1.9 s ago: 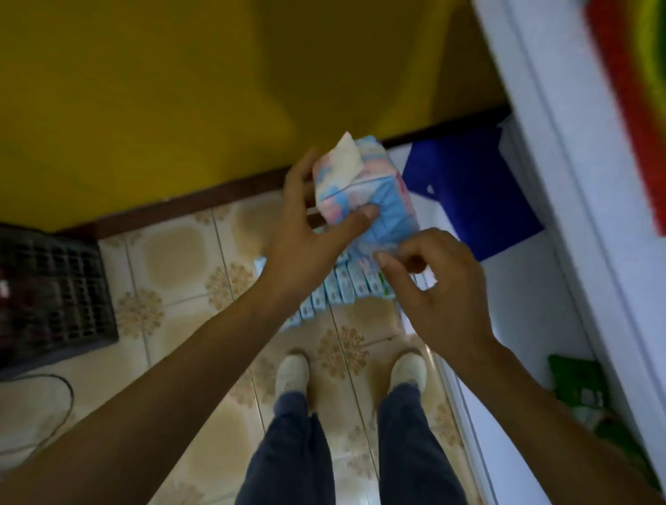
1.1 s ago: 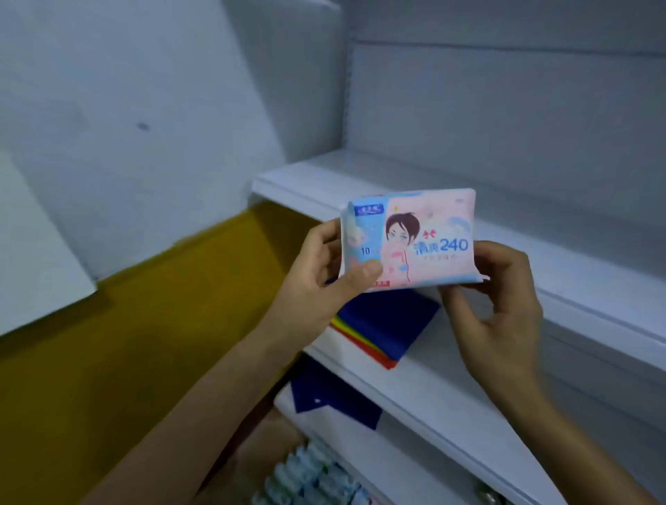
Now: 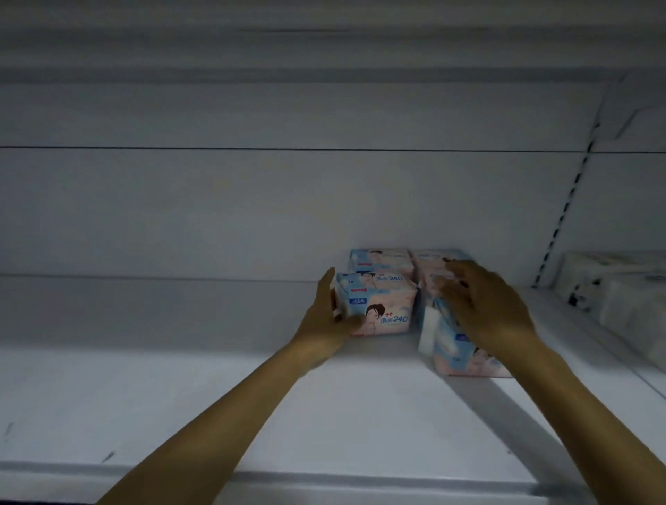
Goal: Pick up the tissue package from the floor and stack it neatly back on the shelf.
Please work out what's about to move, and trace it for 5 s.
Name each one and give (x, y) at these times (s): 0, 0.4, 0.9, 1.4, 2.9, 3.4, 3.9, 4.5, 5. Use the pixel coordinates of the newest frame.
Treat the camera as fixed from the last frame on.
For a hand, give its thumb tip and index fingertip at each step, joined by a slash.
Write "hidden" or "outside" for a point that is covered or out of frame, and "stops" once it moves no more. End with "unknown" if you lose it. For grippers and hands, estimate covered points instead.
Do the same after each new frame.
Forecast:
pink and blue tissue pack: (377, 303) (394, 302) (386, 297) stops
pink and blue tissue pack: outside outside outside outside outside outside outside (252, 458) (374, 350)
left hand: (365, 321)/(341, 273) (394, 311)/(371, 277) (317, 341)/(270, 275) outside outside outside outside (195, 440)/(200, 375) (365, 370)/(342, 296)
right hand: (443, 281)/(444, 270) (446, 281)/(454, 307) (340, 308)/(341, 291) outside outside outside outside outside/(300, 373) (387, 338)/(409, 277)

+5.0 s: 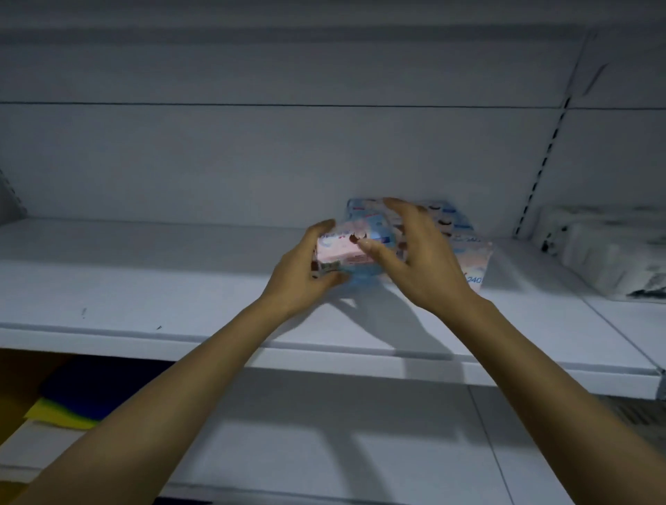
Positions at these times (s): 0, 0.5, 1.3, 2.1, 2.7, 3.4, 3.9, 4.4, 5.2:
pink and blue tissue pack: (354, 253) (385, 257) (374, 258) stops
light blue tissue pack: outside outside outside outside outside outside outside outside (220, 273)
light blue tissue pack: outside outside outside outside outside outside outside outside (255, 275)
left hand: (349, 276)/(333, 220) (373, 271)/(361, 242) (324, 292)/(292, 241) outside outside outside outside outside (246, 294)/(236, 273)
right hand: (363, 241)/(384, 199) (428, 272)/(439, 245) (345, 269)/(361, 238) outside outside outside outside outside (236, 334)/(240, 257)

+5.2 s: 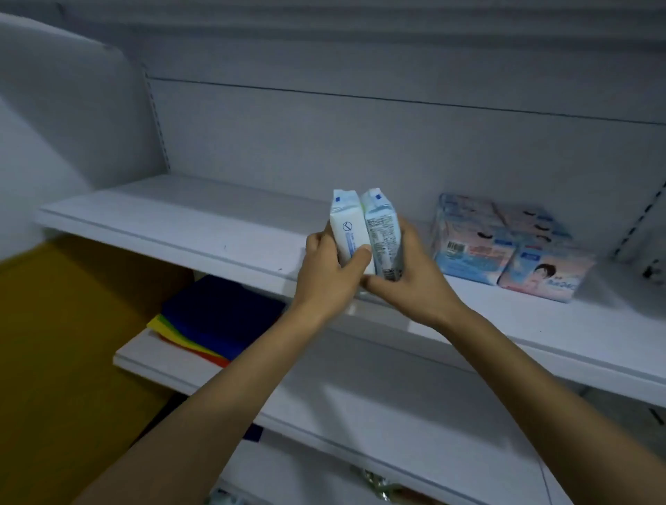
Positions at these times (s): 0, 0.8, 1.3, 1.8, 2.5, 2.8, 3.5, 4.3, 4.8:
light blue tissue pack: (350, 229) (342, 212) (335, 194) (356, 184) (361, 180) (364, 178) (369, 182) stops
light blue tissue pack: (383, 233) (361, 194) (388, 198) (360, 204) stops
left hand: (370, 248)/(357, 233) (339, 210)/(334, 198) (338, 185)/(334, 184) (348, 195)/(340, 184) (358, 184)/(346, 174) (354, 185)/(346, 174) (363, 191)/(342, 163) (221, 258)/(200, 211) (89, 454)/(60, 390)
right hand: (359, 276)/(373, 218) (342, 209)/(350, 203) (386, 207)/(390, 189) (356, 203)/(387, 178) (362, 206)/(378, 199) (362, 193)/(378, 194) (375, 202)/(384, 207) (233, 252)/(249, 211) (108, 443)/(113, 375)

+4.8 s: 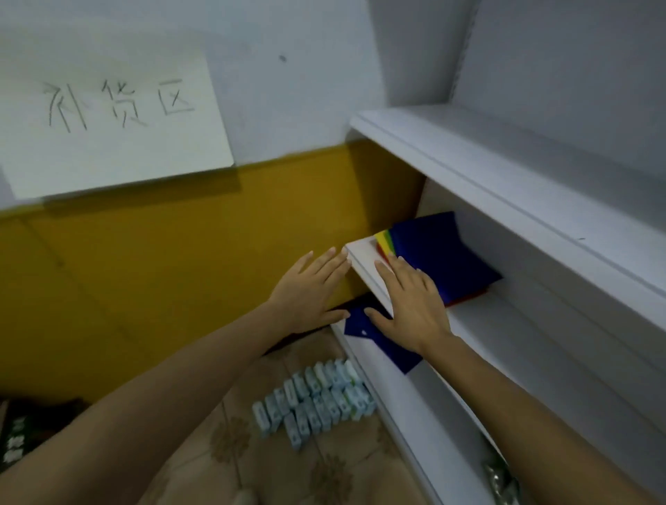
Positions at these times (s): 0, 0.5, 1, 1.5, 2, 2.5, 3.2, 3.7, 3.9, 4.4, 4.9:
light blue tissue pack: (292, 431) (292, 431) (292, 431) (291, 434) (277, 396) (246, 334) (330, 403) outside outside outside outside
light blue tissue pack: (303, 422) (303, 422) (303, 422) (299, 421) (295, 390) (277, 334) (378, 430) (573, 498) (614, 478) outside outside
left hand: (353, 308)/(349, 254) (242, 338)/(241, 321) (258, 409)/(258, 410) (290, 433)/(287, 437) (274, 401)/(273, 405) (251, 335)/(252, 337) (326, 385)/(359, 399) outside/(565, 503) (588, 497)/(601, 469) outside outside
right hand: (365, 309)/(379, 263) (261, 367)/(279, 337) (291, 421)/(297, 419) (300, 428)/(305, 430) (298, 397)/(302, 403) (282, 349)/(285, 356) (362, 450)/(359, 480) outside outside outside outside

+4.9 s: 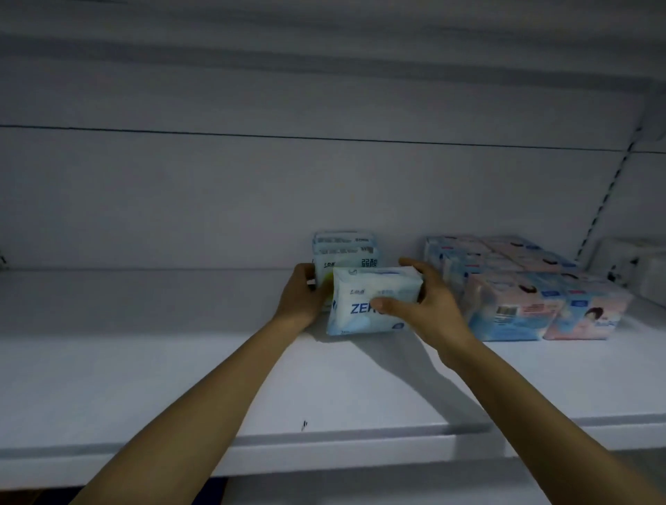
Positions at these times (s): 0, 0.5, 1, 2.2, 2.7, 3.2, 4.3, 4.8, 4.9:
light blue tissue pack: (374, 301) (353, 294) (354, 295) (352, 270) stops
left hand: (331, 272)/(321, 266) (352, 292)/(340, 259) (347, 289)/(334, 253) outside unknown
right hand: (371, 300)/(395, 262) (350, 284)/(361, 267) (358, 284)/(369, 272) outside unknown

